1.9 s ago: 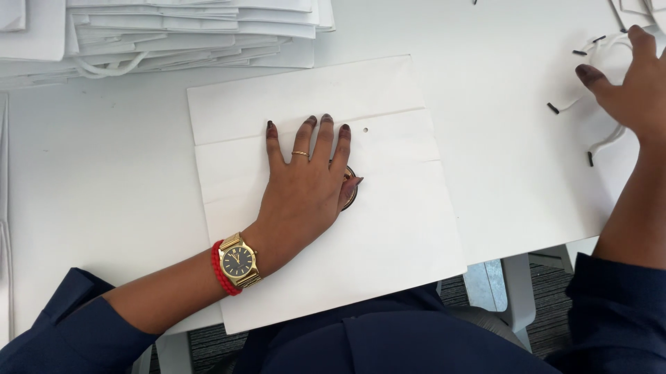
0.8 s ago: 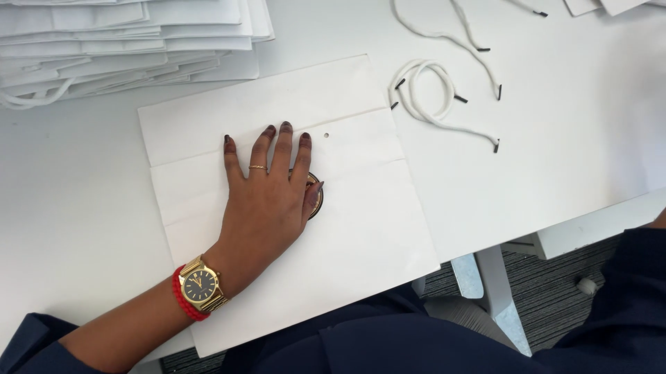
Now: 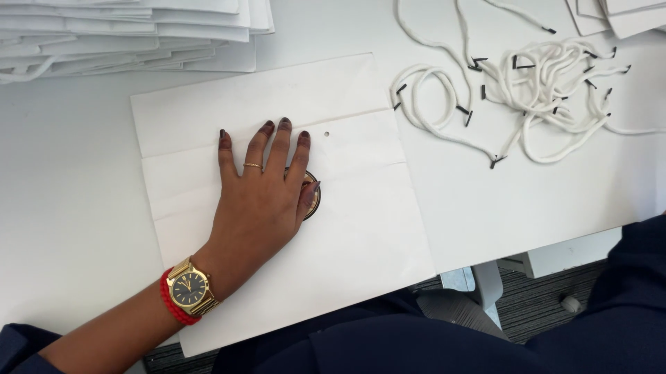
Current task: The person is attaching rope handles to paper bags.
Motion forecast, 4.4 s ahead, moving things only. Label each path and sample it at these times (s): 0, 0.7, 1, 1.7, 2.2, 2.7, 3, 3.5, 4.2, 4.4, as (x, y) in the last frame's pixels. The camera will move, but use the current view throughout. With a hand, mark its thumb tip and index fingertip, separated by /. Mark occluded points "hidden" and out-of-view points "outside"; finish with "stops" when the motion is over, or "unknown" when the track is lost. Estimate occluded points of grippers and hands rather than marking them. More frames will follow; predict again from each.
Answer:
white rope handle with black tips: (435, 45) (435, 45) (435, 45) (435, 45) (435, 45) (368, 7) (333, 12) (258, 155) (310, 116) (295, 121)
bunch of white ropes: (552, 93) (545, 101) (525, 115) (503, 114) (484, 119) stops
left hand: (311, 182)/(300, 136) (317, 183)/(302, 138) (319, 185)/(303, 136) (320, 182)/(306, 135) (323, 180)/(306, 134) (326, 181)/(310, 135) (327, 181)/(313, 135) (325, 180)/(315, 135) (330, 184)/(315, 140) (332, 188)/(316, 143)
right hand: (591, 79)/(595, 58) (521, 34)/outside (499, 96)/(495, 53) (522, 41)/(516, 30) (453, 41)/(453, 39) (429, 36)/(425, 30) (401, 27)/(387, 1) (372, 121)/(364, 117) (360, 169)/(352, 160) (364, 135)/(351, 131)

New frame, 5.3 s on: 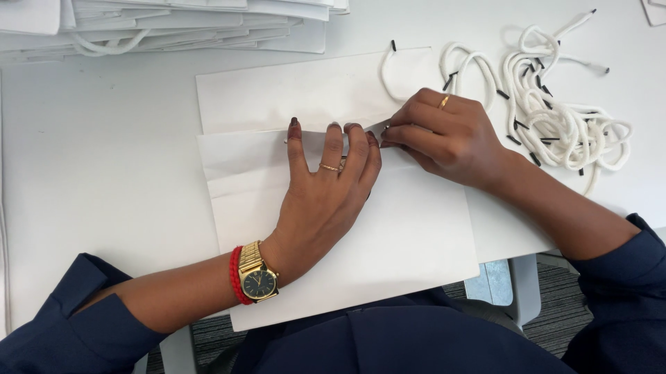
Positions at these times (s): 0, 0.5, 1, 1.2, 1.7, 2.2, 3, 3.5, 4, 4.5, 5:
white paper bag with round logo: (337, 189) (338, 189) (340, 190) (340, 189) (343, 191) (344, 195) (333, 208) (343, 204) (337, 203) (341, 204) (345, 212)
white rope handle with black tips: (396, 99) (392, 96) (393, 96) (392, 95) (394, 88) (417, 103) (424, 219) (392, 226) (386, 148) (388, 152) (391, 225)
left hand: (358, 170)/(365, 137) (358, 170)/(370, 148) (358, 172)/(369, 145) (358, 172)/(367, 146) (357, 175)/(367, 147) (359, 175)/(364, 137) (373, 271)/(394, 237) (302, 186)/(282, 139) (287, 167)/(282, 152) (281, 171)/(286, 156) (296, 178)/(293, 168)
right hand: (389, 139)/(395, 132) (395, 148)/(385, 137) (396, 145)/(387, 129) (400, 139)/(386, 131) (399, 140)/(390, 117) (395, 167)/(403, 158) (521, 110)/(521, 110) (369, 180)/(350, 174) (309, 172)/(304, 168) (302, 171)/(298, 168) (305, 165)/(308, 155)

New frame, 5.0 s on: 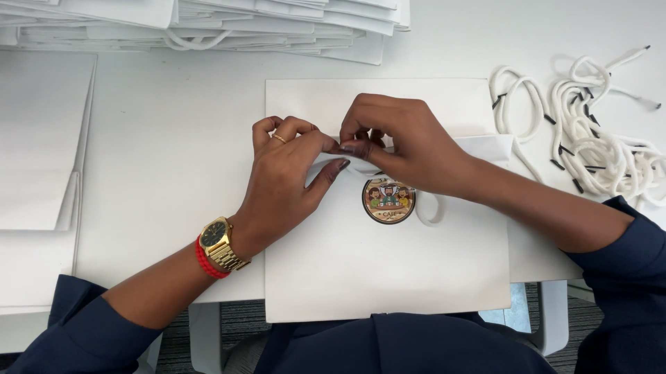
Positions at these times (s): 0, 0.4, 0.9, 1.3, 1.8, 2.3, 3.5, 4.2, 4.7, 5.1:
white paper bag with round logo: (385, 197) (388, 198) (387, 196) (385, 193) (388, 193) (383, 191) (526, 111) (392, 159) (369, 167) (365, 189)
white rope handle with black tips: (429, 216) (427, 194) (428, 215) (423, 169) (417, 113) stops
left hand: (336, 163)/(335, 153) (349, 164)/(339, 157) (335, 152)/(331, 148) (329, 151)/(330, 145) (338, 157)/(336, 160) (338, 161)/(334, 166) (340, 249)/(328, 240) (393, 230)/(393, 207) (367, 176)/(370, 174) (397, 167)/(367, 159)
right hand: (347, 150)/(351, 141) (355, 147)/(351, 148) (361, 145)/(353, 132) (347, 202)/(338, 192) (364, 220)/(361, 194) (401, 176)/(392, 132) (635, 118)/(595, 101) (477, 224)/(421, 177) (549, 159)/(526, 143) (507, 111)/(508, 98)

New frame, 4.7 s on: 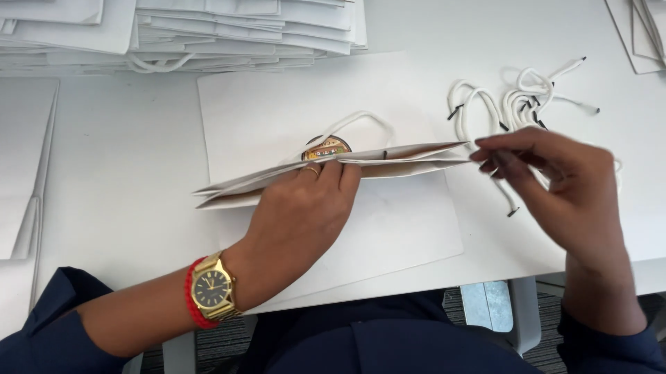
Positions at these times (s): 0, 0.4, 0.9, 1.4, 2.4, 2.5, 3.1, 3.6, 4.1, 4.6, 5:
white paper bag with round logo: (331, 179) (330, 198) (328, 205) (332, 201) (330, 191) (328, 190) (332, 190) (330, 189) (322, 184) stops
white rope handle with black tips: (470, 106) (458, 105) (444, 120) (438, 132) (451, 111) (454, 109) (457, 109) (434, 143) (415, 163) (390, 222) (362, 284)
left hand: (329, 187)/(333, 186) (358, 178)/(330, 172) (367, 183)/(327, 177) (365, 180)/(332, 177) (368, 182)/(333, 183) (369, 183)/(333, 184) (370, 182)/(335, 184) (366, 177)/(335, 179) (396, 243)/(385, 209) (365, 286)/(375, 244) (342, 302)/(351, 291)
right hand: (494, 165)/(474, 151) (460, 121)/(460, 109) (462, 112)/(446, 106) (391, 187)/(391, 187) (391, 171)/(391, 162) (391, 173)/(387, 163) (394, 172)/(393, 169) (398, 175)/(403, 176) (410, 228)/(414, 216) (451, 203)/(452, 195) (424, 185)/(416, 181)

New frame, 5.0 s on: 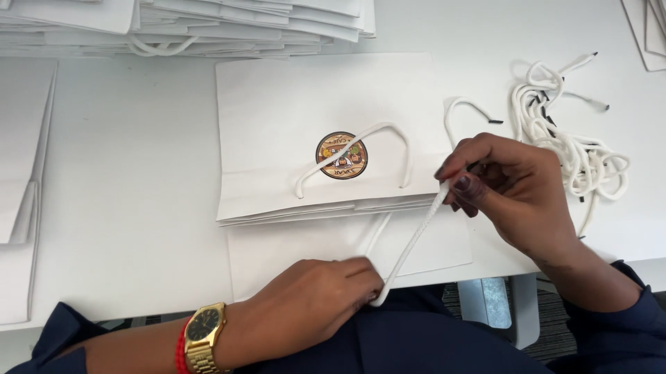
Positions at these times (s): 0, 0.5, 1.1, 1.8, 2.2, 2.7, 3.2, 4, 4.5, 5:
white paper bag with round logo: (342, 175) (350, 180) (381, 187) (383, 174) (382, 174) (384, 171) (384, 171) (380, 170) (380, 171) (379, 144)
white rope handle with black tips: (387, 289) (391, 272) (338, 187) (421, 233) (423, 232) (413, 234) (409, 240) (350, 227) (352, 224) (363, 248)
left hand: (360, 302)/(368, 290) (303, 228)/(308, 206) (322, 184)/(330, 179) (318, 179)/(333, 167) (319, 180)/(332, 171) (338, 189)/(335, 182) (335, 184)/(334, 184) (328, 182)/(332, 180) (325, 185)/(332, 179) (299, 184)/(273, 156)
right hand: (452, 183)/(442, 178) (402, 237)/(402, 226) (343, 201)/(346, 198) (340, 186)/(352, 182) (343, 188)/(351, 187) (357, 183)/(355, 175) (362, 182)/(358, 172) (352, 258)/(335, 229) (351, 256)/(336, 233) (502, 170)/(504, 148)

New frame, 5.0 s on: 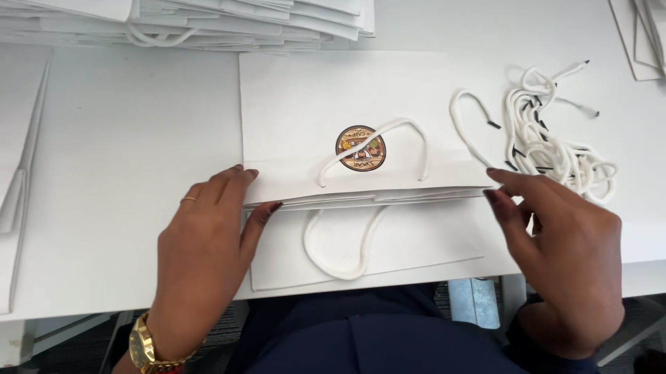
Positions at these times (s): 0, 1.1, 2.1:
white paper bag with round logo: (362, 169) (377, 175) (336, 151)
left hand: (279, 207)/(253, 178) (283, 205)/(266, 193) (162, 266)/(174, 252)
right hand: (484, 199)/(487, 177) (465, 163)/(480, 137) (604, 181)/(599, 173)

